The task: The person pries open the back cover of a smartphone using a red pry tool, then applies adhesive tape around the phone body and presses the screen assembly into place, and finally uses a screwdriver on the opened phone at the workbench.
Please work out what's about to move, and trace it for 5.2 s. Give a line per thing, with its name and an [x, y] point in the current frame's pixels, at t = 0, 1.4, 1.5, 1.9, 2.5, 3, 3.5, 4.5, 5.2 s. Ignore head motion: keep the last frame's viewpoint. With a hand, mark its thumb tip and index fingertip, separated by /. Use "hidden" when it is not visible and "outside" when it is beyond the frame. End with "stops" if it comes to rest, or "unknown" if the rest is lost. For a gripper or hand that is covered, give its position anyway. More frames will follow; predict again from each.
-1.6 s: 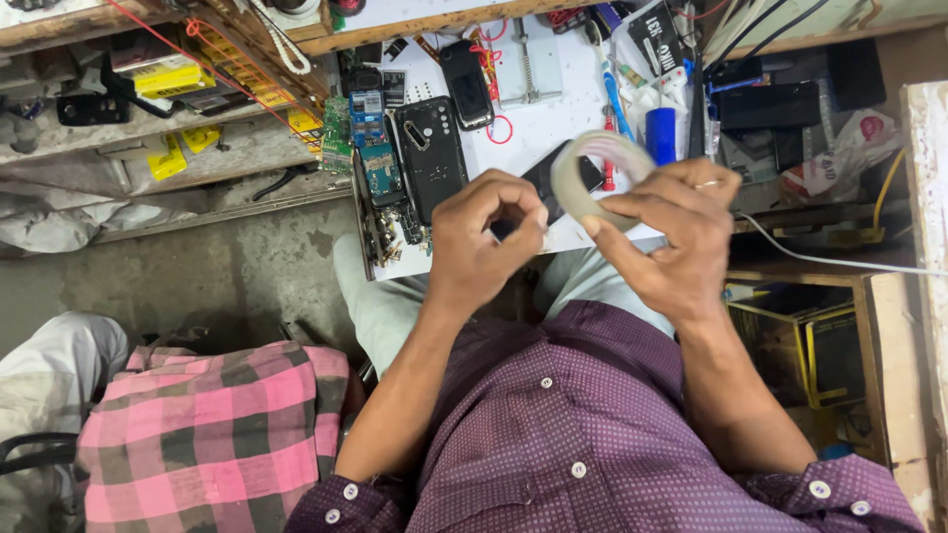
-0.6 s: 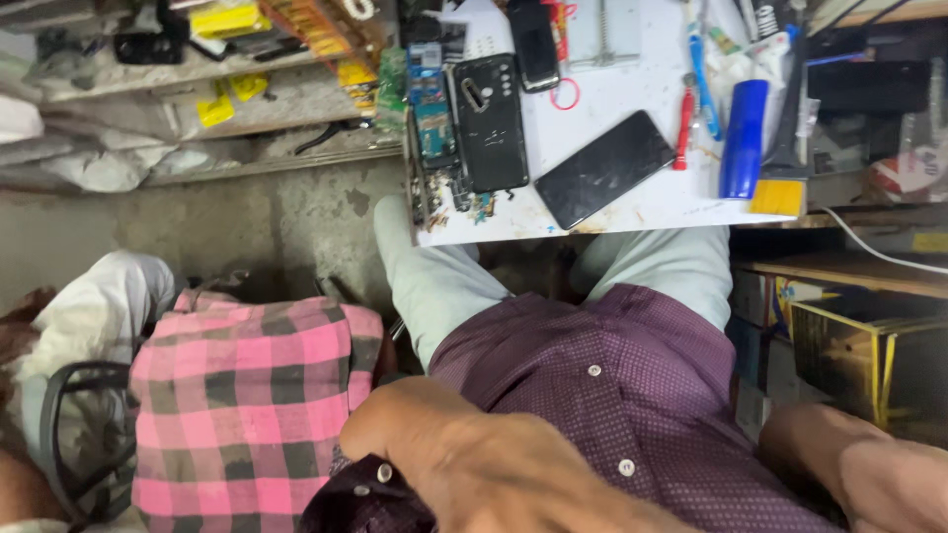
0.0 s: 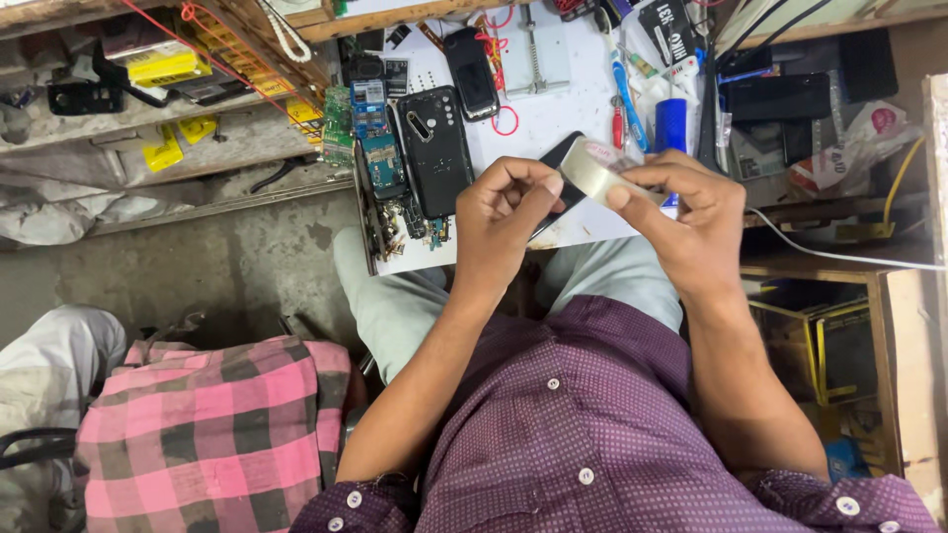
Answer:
clear adhesive tape roll: [600, 173] [595, 181] [596, 183] [589, 194] [591, 200] [626, 139] [654, 82] [619, 68] [619, 68]
left hand: [554, 184]/[555, 179] [544, 180]/[538, 159] [542, 180]/[544, 153] [545, 185]/[561, 174] [549, 192]/[546, 187] [489, 151]/[504, 152] [506, 175]/[503, 160] [547, 238]/[502, 145] [520, 221]/[495, 118]
right hand: [613, 196]/[619, 183] [604, 196]/[602, 185] [604, 198]/[603, 187] [595, 212]/[593, 201] [592, 217]/[590, 206] [618, 171]/[629, 154] [627, 116]/[634, 103] [623, 132]/[616, 109] [580, 196]/[567, 169]

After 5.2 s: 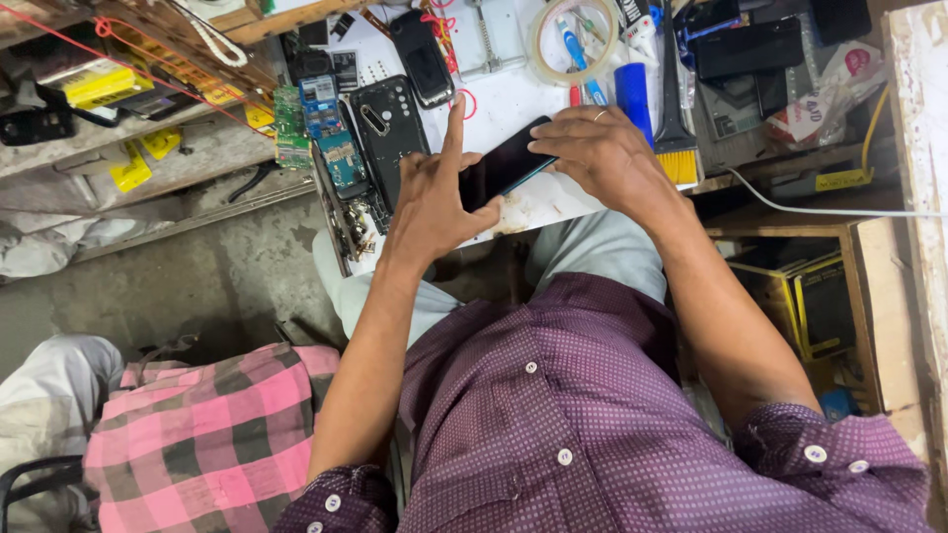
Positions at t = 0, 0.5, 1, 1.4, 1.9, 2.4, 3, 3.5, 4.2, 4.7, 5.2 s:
black smartphone with teal edges: [510, 163] [498, 154] [496, 146] [498, 141] [512, 135] [503, 131] [501, 129] [508, 142] stops
left hand: [494, 205]/[454, 102] [434, 150]/[435, 123] [444, 155]/[462, 133] [470, 160]/[474, 137] [494, 148]/[491, 92] [492, 142]/[493, 104] [491, 140]/[477, 89] [494, 154]/[479, 106] [494, 154]/[488, 107] [500, 151]/[489, 106] [516, 143]/[492, 106]
right hand: [553, 173]/[537, 147] [536, 161]/[536, 141] [531, 162]/[536, 142] [533, 161]/[535, 140] [536, 143]/[535, 123] [518, 107]/[519, 86] [517, 108]/[525, 106] [549, 141]/[550, 134] [535, 140]/[536, 135] stops

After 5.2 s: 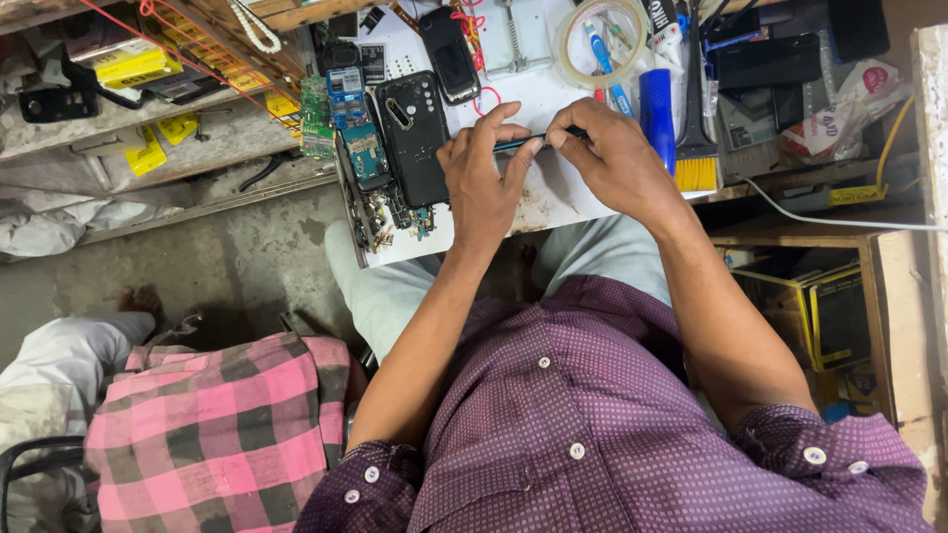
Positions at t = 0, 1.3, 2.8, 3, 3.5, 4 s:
black smartphone with teal edges: [530, 141] [535, 141] [527, 132] [523, 121] [531, 142] [532, 153]
left hand: [536, 144]/[515, 106] [530, 145]/[511, 101] [510, 147]/[504, 82] [500, 139]/[473, 81] [510, 166]/[471, 122] [501, 175]/[503, 150]
right hand: [552, 137]/[557, 134] [538, 139]/[564, 106] [542, 139]/[556, 76] [576, 120]/[603, 67] [549, 150]/[592, 78] [552, 138]/[574, 73]

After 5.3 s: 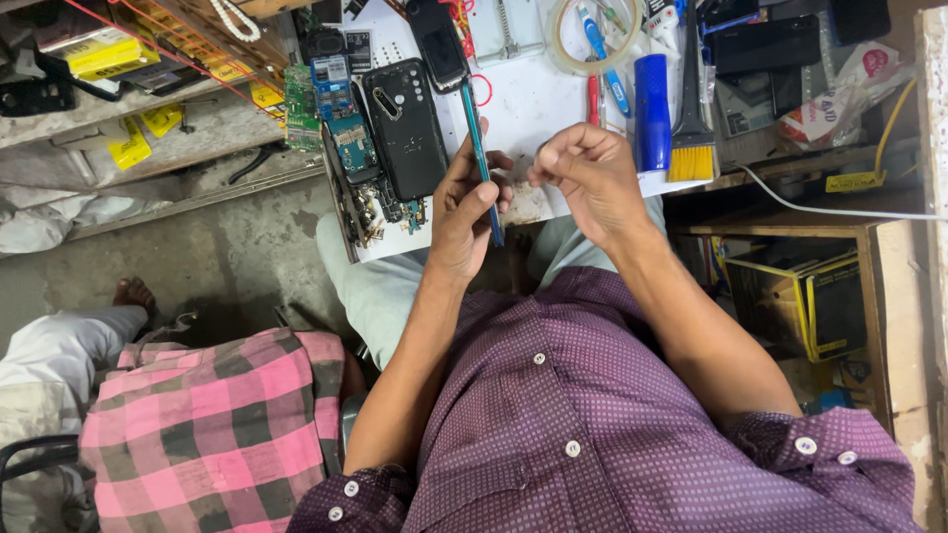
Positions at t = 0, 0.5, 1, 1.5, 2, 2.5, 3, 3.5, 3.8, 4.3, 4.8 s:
black smartphone with teal edges: [481, 163] [505, 155] [538, 150] [547, 158] [547, 157] [549, 159] [545, 158] [541, 147] [536, 130] [536, 122] [558, 91]
left hand: [493, 187]/[483, 125] [529, 186]/[488, 122] [497, 151]/[476, 93] [494, 141]/[496, 89] [511, 167]/[498, 87] [517, 177]/[508, 100] [520, 177]/[523, 181] [538, 198]/[529, 205] [538, 201]/[535, 206] [539, 202]/[538, 197] [531, 178]/[536, 149]
right hand: [554, 150]/[556, 155] [546, 163]/[536, 125] [558, 142]/[542, 88] [560, 152]/[540, 93] [563, 154]/[548, 91] [567, 156]/[553, 93] [563, 156]/[553, 90] [559, 147]/[552, 79] [556, 131]/[553, 63] [554, 123]/[554, 56] [573, 97]/[590, 29]

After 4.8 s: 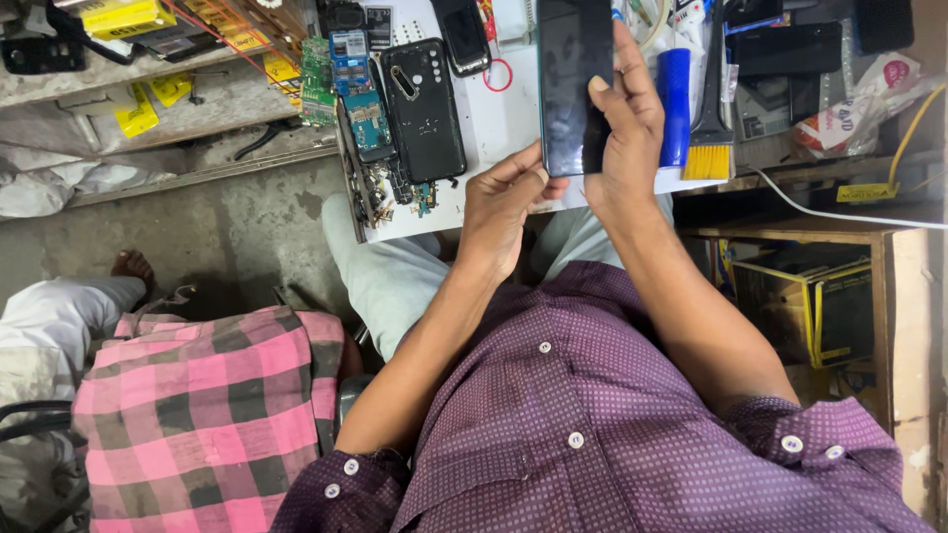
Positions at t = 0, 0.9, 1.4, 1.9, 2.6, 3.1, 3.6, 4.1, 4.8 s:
black smartphone with teal edges: [576, 83] [591, 90] [601, 81] [586, 85] [568, 114] [565, 116] [560, 112] [559, 107] [536, 109]
left hand: [543, 171]/[549, 141] [545, 172]/[540, 126] [558, 169]/[538, 100] [520, 141]/[509, 97] [492, 133]/[495, 93] [496, 130]/[491, 87] [535, 143]/[536, 146] [554, 157]/[554, 153] [588, 176]/[558, 129]
right hand: [592, 90]/[614, 21] [615, 57]/[624, 32] [632, 46]/[637, 28] [623, 54]/[666, 24] [604, 119]/[620, 84] [599, 127]/[621, 93] [591, 123]/[616, 94] [591, 125]/[618, 100] [570, 116]/[594, 88]

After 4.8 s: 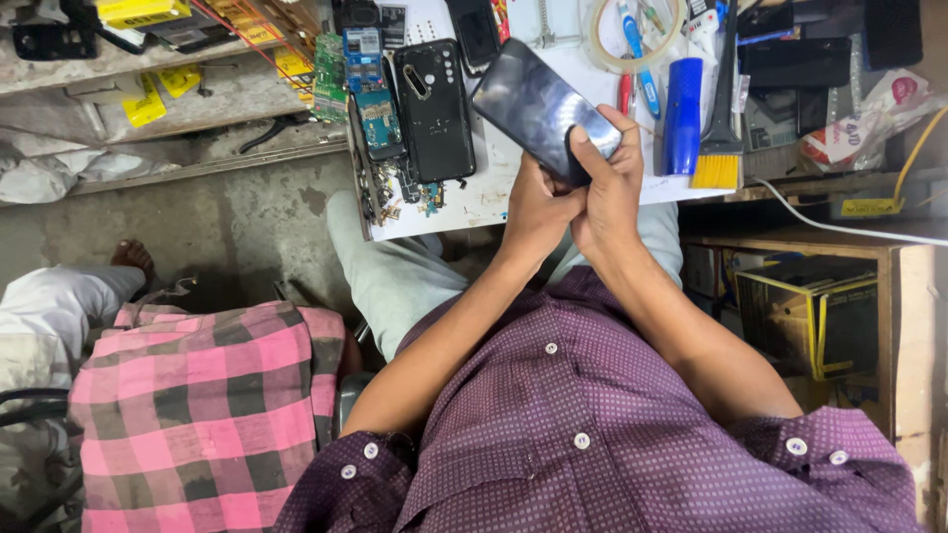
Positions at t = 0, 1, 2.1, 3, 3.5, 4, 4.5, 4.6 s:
black smartphone with teal edges: [545, 113] [582, 125] [578, 152] [539, 130] [543, 155] [533, 136] [526, 131] [519, 129]
left hand: [595, 182]/[566, 134] [526, 140]/[542, 123] [505, 134]/[524, 118] [419, 117]/[501, 95] [519, 141]/[543, 136] [546, 173]/[539, 101] [546, 165]/[518, 84] [540, 157]/[521, 88]
right hand: [580, 121]/[604, 94] [631, 90]/[616, 88] [628, 93]/[621, 96] [592, 144]/[599, 145] [600, 133]/[598, 135] [579, 111]/[587, 58] [565, 145]/[557, 95] [570, 143]/[569, 99]

